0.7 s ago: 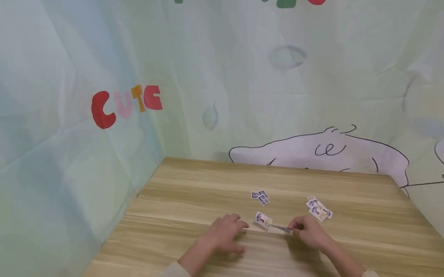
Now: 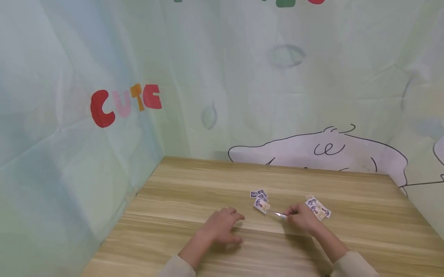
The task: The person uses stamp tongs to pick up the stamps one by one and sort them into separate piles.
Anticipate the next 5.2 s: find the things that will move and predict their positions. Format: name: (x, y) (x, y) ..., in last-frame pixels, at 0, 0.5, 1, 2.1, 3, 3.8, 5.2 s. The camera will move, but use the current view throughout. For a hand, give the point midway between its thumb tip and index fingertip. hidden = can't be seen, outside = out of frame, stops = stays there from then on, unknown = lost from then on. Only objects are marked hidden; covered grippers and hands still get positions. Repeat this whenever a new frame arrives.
metal stamp tongs: (277, 213) (274, 209) (272, 206) (275, 206) (295, 211) (312, 217) (323, 227)
cream and purple postage stamp: (262, 205) (259, 201) (258, 198) (260, 197) (280, 200) (297, 203) (307, 207)
left hand: (235, 227) (232, 222) (230, 220) (234, 220) (247, 222) (254, 224) (244, 226)
right hand: (277, 217) (273, 212) (270, 209) (274, 210) (295, 215) (312, 221) (322, 234)

